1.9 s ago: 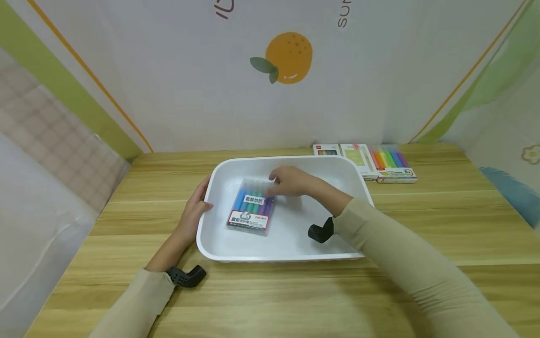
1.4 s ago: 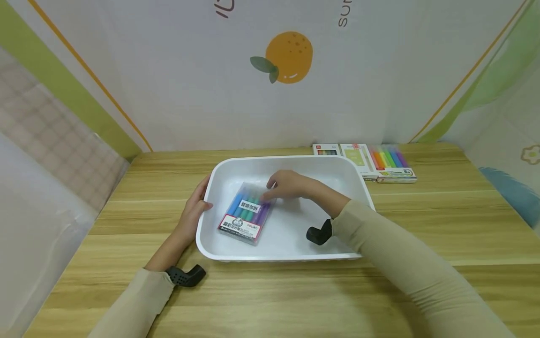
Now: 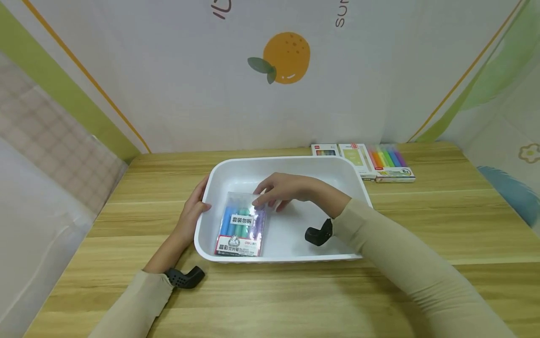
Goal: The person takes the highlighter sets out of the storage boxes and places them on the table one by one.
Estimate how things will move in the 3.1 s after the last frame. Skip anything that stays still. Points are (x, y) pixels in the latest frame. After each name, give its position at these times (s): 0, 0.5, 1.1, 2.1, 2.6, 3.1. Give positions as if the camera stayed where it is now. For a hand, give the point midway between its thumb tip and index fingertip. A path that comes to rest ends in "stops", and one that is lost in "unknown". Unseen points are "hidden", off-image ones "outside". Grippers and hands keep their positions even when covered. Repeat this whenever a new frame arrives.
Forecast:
clear pack of blue, green and purple highlighters: (240, 224) (239, 223) (237, 221) (239, 212) (243, 207) hidden
right hand: (250, 203) (249, 204) (248, 200) (248, 195) (249, 187) unknown

